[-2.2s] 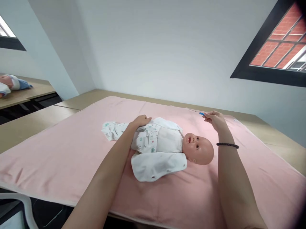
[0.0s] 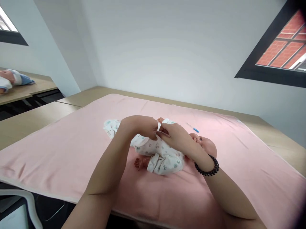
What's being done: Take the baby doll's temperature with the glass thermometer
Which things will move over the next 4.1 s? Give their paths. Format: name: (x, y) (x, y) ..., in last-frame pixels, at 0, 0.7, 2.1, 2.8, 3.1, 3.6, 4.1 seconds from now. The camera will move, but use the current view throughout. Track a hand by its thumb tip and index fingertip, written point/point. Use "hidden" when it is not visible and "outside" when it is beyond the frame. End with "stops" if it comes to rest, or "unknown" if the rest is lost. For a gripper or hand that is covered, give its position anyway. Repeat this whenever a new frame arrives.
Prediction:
left hand: (154, 136)/(149, 137) (175, 131)/(177, 136) (180, 139)/(177, 138) (170, 133)/(166, 135) (161, 136)/(168, 138) (167, 141)/(165, 140) (163, 138)/(165, 138)
right hand: (160, 133)/(163, 136) (187, 142)/(186, 143) (187, 136)/(185, 132) (177, 133)/(174, 131) (175, 135)/(176, 136) (173, 139)/(177, 140) (172, 138)/(172, 139)

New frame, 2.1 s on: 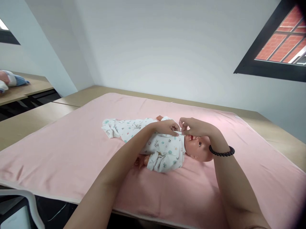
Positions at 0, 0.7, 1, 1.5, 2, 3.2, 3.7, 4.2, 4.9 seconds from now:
left hand: (179, 137)/(176, 136) (169, 131)/(164, 134) (160, 134)/(167, 137) (166, 139)/(164, 138) (162, 136)/(164, 136) (163, 138)/(160, 135) (159, 137)/(159, 135) (149, 133)/(155, 135) (152, 133)/(156, 136)
right hand: (186, 133)/(184, 130) (176, 131)/(173, 129) (173, 133)/(175, 134) (172, 137)/(176, 138) (171, 136)/(171, 137) (174, 137)/(172, 138) (171, 135)/(170, 136) (162, 132)/(162, 133) (158, 134)/(159, 134)

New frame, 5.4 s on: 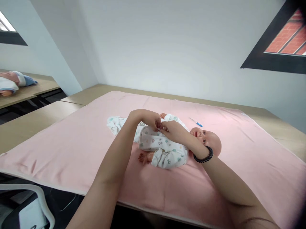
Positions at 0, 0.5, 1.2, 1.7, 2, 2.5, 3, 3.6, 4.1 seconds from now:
left hand: (156, 132)/(157, 133) (156, 130)/(159, 132) (154, 130)/(153, 130) (149, 133)/(148, 127) (146, 134)/(146, 127) (159, 124)/(150, 123) (150, 124)/(148, 120) (165, 133)/(162, 129) (161, 129)/(158, 129)
right hand: (162, 130)/(163, 132) (162, 131)/(164, 131) (161, 131)/(163, 131) (180, 129)/(180, 131) (186, 133)/(186, 135) (186, 132)/(189, 134) (187, 131)/(190, 134) (203, 117)/(201, 116) (199, 126)/(200, 126)

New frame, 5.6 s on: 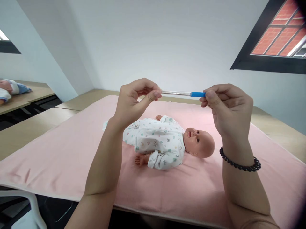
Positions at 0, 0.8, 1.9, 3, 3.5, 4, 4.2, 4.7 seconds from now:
glass thermometer with blue end: (183, 94) hidden (194, 98) (185, 89) (184, 88) (192, 115) (189, 121) (193, 124)
doll's white patterned shirt: (160, 142) (160, 142) (160, 142) (160, 142) (160, 142) (160, 142) (167, 144) (168, 143)
left hand: (162, 92)/(160, 95) (172, 107)/(170, 111) (147, 83)/(149, 87) (169, 90)/(161, 91) (169, 89)/(161, 92) (179, 126)/(179, 123) (179, 134)/(178, 136) (177, 130)/(177, 133)

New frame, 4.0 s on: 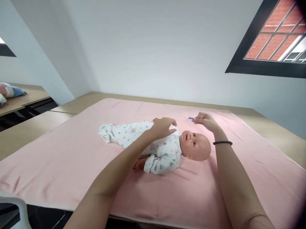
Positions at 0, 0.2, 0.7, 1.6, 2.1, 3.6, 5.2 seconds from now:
glass thermometer with blue end: (188, 118) (187, 124) (187, 127) stops
left hand: (175, 129)/(176, 126) (176, 137)/(175, 138) (173, 132)/(173, 136) (172, 131)/(173, 138) (159, 135)/(162, 135) (157, 133)/(161, 135) (162, 134)/(162, 139)
right hand: (194, 118)/(198, 119) (191, 124)/(194, 126) (182, 133)/(175, 132) (184, 131)/(185, 132) (182, 129)/(183, 132) (165, 133)/(162, 134) unknown

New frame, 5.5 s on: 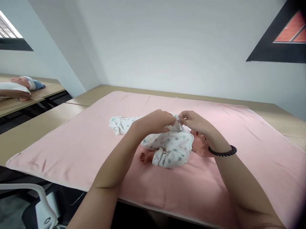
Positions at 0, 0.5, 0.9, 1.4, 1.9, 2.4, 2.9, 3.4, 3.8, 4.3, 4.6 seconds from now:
left hand: (168, 128)/(170, 129) (160, 125)/(160, 127) (158, 124)/(157, 126) (161, 122)/(159, 124) (160, 123)/(159, 125) (158, 124)/(158, 125) (161, 131)/(159, 131) unknown
right hand: (181, 121)/(179, 122) (175, 126)/(167, 121) (167, 124)/(162, 129) (167, 127)/(166, 128) unknown

